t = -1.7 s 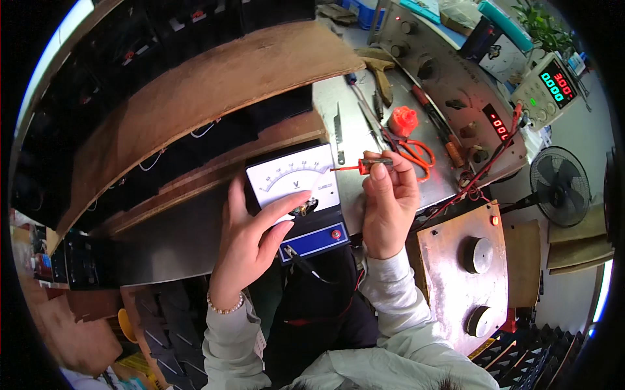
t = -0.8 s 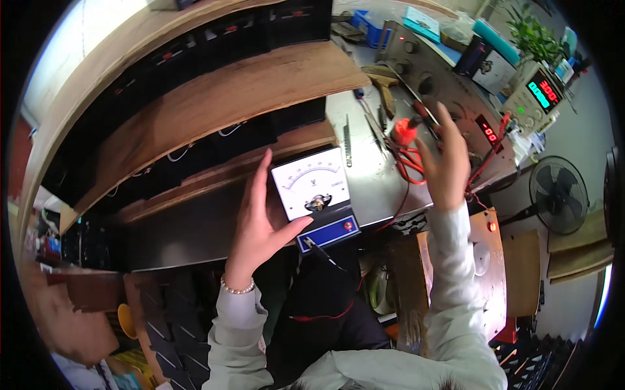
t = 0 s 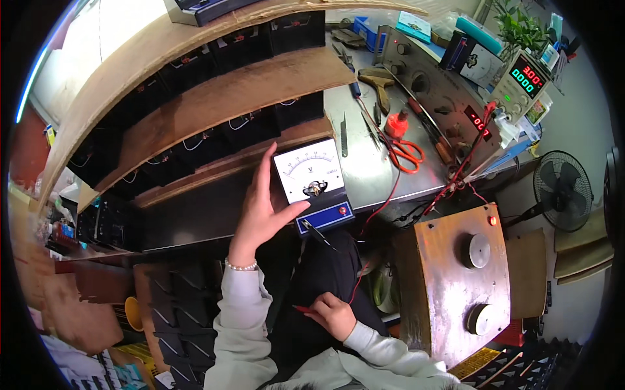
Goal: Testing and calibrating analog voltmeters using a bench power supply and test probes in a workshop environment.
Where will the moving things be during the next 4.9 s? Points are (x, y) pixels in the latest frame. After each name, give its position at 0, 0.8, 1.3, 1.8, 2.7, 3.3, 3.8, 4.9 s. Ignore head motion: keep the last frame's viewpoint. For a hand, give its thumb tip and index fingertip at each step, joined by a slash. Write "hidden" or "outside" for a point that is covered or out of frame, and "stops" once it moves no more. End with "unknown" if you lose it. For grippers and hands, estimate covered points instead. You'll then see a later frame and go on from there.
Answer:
analog voltmeter: (313, 185) (317, 208) (315, 209) (313, 210) (264, 277) (143, 363) (171, 379) hidden
analog voltmeter: (203, 9) (203, 9) (203, 9) (203, 9) hidden hidden hidden (281, 15)
red alligator clip lead: (304, 309) (367, 250) (357, 247) (354, 249) (335, 301) (342, 280) (348, 278) (363, 297)
black alligator clip lead: (314, 232) (314, 232) (314, 232) (314, 232) (296, 309) hidden hidden hidden
left hand: (306, 205)/(272, 149) (311, 226)/(274, 167) (307, 228)/(274, 166) (305, 230)/(269, 166) (262, 289)/(210, 272) (140, 372)/(136, 365) (167, 376)/(155, 383) (269, 50)/outside
right hand: (308, 317)/(308, 300) (363, 260)/(376, 246) (348, 253)/(361, 247) (346, 255)/(359, 247) (320, 303)/(319, 294) (327, 283)/(327, 277) (334, 281)/(335, 275) (350, 302)/(360, 293)

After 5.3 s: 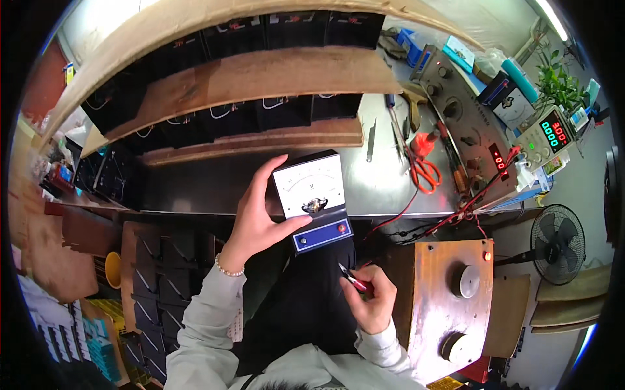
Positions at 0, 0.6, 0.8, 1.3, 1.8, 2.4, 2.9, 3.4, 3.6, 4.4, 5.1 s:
analog voltmeter: (313, 201) (317, 203) (310, 203) (309, 202) (310, 203) (324, 206) (109, 306) (138, 319) (136, 330) stops
red alligator clip lead: (357, 284) (351, 265) (362, 246) (349, 244) (346, 236) (353, 266) (298, 314) (308, 288) (289, 272) (294, 232) hidden
black alligator clip lead: (348, 274) (309, 254) (309, 254) (309, 254) (316, 255) (326, 259) (281, 318) (289, 292) (273, 274) hidden hidden
large plywood board: (186, 18) (186, 18) (186, 18) (186, 18) (186, 18) (186, 18) (186, 18) (186, 18) (186, 18) (234, 4) hidden
left hand: (311, 221)/(285, 157) (308, 222)/(280, 154) (304, 220)/(274, 150) (305, 222)/(276, 151) (305, 221)/(278, 151) (310, 224)/(271, 176) (119, 309)/(90, 298) (139, 329)/(121, 320) (136, 327)/(118, 321) (138, 49)/(148, 37) unknown
right hand: (343, 281)/(354, 276) (335, 267)/(352, 262) (352, 249)/(366, 249) (343, 249)/(354, 239) (321, 245)/(344, 218) (342, 265)/(347, 256) (291, 318)/(290, 309) (295, 293)/(297, 284) (278, 276)/(283, 269) (284, 230)/(292, 228) (293, 221)/(301, 220)

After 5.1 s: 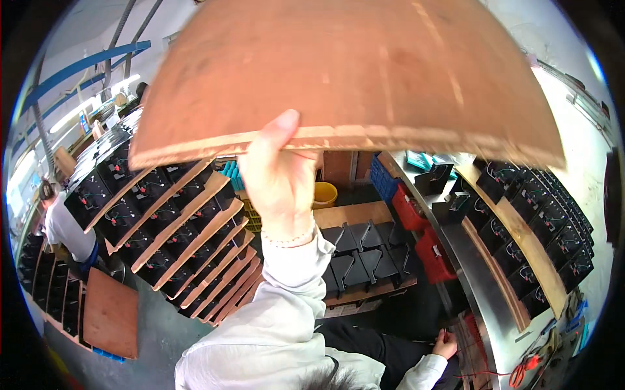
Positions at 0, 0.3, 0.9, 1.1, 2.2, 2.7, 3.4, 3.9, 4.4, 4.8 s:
analog voltmeter: (496, 181) (496, 181) (496, 181) (496, 181) (503, 229) (496, 314) (496, 321) stops
red alligator clip lead: hidden hidden hidden hidden outside outside (448, 353) (451, 354) (460, 376) (464, 365)
black alligator clip lead: hidden hidden hidden hidden hidden (435, 389) (487, 327) (490, 327) stops
large plywood board: (347, 78) (189, 82) (120, 143) (133, 140) hidden hidden hidden hidden hidden hidden
left hand: (269, 126)/(264, 104) (186, 125)/(191, 114) (130, 140)/(124, 135) (128, 143)/(130, 134) (482, 227)/(489, 228) (470, 332)/(481, 327) (486, 323)/(509, 293) stops
right hand: (443, 330)/(444, 335) (442, 332)/(444, 337) (439, 338)/(442, 341) (437, 339)/(441, 341) outside outside (467, 338)/(471, 344) (468, 337)/(475, 342) (473, 363)/(482, 363) (479, 356)/(484, 359)

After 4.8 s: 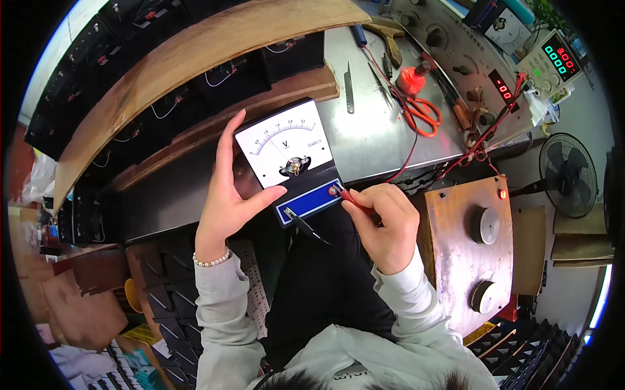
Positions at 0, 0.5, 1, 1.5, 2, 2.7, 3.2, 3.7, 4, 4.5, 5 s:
analog voltmeter: (292, 162) (294, 160) (294, 176) (491, 280) (494, 280) (289, 175) (299, 178) (291, 181) (292, 183) (308, 171) (199, 249)
red alligator clip lead: (352, 199) (348, 203) (358, 198) (368, 193) (368, 193) (354, 211) (343, 223) (344, 221) (368, 241) (356, 280) (375, 255)
black alligator clip lead: (303, 225) (303, 225) (303, 225) (303, 225) (303, 225) (303, 225) (303, 225) (303, 225) (303, 225) (332, 285) (334, 282)
left hand: (286, 190)/(245, 111) (284, 186)/(243, 106) (310, 208)/(292, 152) (355, 273)/(352, 275) (369, 276)/(374, 265) (297, 212)/(248, 142) (290, 201)/(248, 132) (294, 209)/(245, 134) (293, 213)/(243, 143) (301, 206)/(249, 135) (183, 300)/(137, 302)
right hand: (347, 205)/(359, 200) (340, 212)/(353, 195) (302, 229)/(358, 166) (477, 280)/(503, 299) (481, 278)/(505, 299) (294, 229)/(348, 162) (337, 235)/(351, 221) (343, 231)/(355, 223) (354, 251)/(364, 241) (334, 285)/(342, 277) (344, 273)/(348, 266)

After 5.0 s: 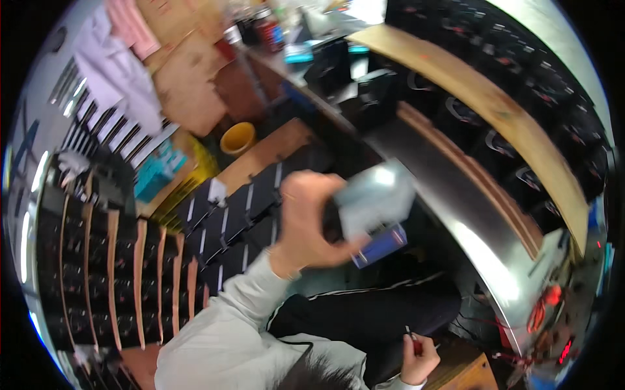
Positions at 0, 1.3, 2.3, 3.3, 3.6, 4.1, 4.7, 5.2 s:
analog voltmeter: (409, 2) (409, 2) (389, 8) (544, 144) (511, 258) (508, 266) (505, 267) (502, 268)
analog voltmeter: (458, 23) (458, 23) (443, 40) (576, 150) stops
analog voltmeter: (507, 56) (507, 56) (496, 91) (588, 181) stops
red alligator clip lead: (417, 346) (423, 340) (420, 346) (417, 347) (411, 343) (453, 321) (467, 324) (472, 312)
black alligator clip lead: (409, 334) (423, 328) (427, 341) (422, 336) (420, 334) (471, 306) (472, 295) (472, 295)
left hand: (358, 228)/(340, 182) (259, 105)/(260, 94) (461, 68)/(400, 16) (528, 126)/(551, 124) (478, 284)/(492, 284) (486, 269)/(522, 212) (485, 272)/(519, 212) (485, 272)/(517, 214)
right hand: (407, 335)/(414, 334) (420, 333)/(427, 334) (422, 343)/(428, 348) (419, 343)/(423, 346) (414, 338)/(421, 340) (461, 310)/(469, 315) (472, 321)/(479, 326) (474, 313)/(484, 312)

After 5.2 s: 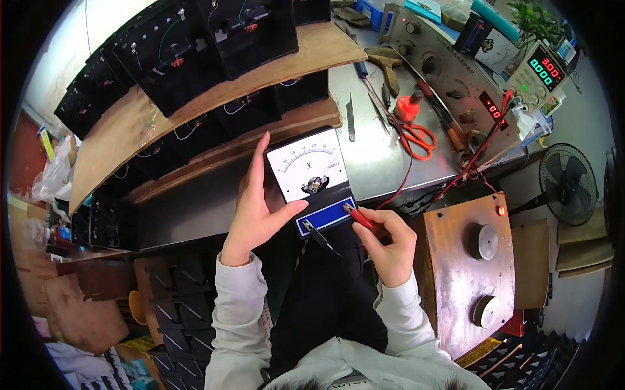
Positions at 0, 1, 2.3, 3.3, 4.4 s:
analog voltmeter: (313, 181) (501, 309) (503, 304) (309, 192) (313, 191)
red alligator clip lead: (362, 219) (383, 221) (383, 221) (347, 230) (355, 234)
left hand: (307, 203)/(270, 133) (368, 303)/(385, 274) (347, 311)/(355, 282) (305, 216)/(254, 149) (310, 214)/(259, 139)
right hand: (355, 228)/(363, 216) (472, 307)/(504, 317) (478, 300)/(504, 312) (316, 243)/(354, 183) (353, 246)/(363, 233)

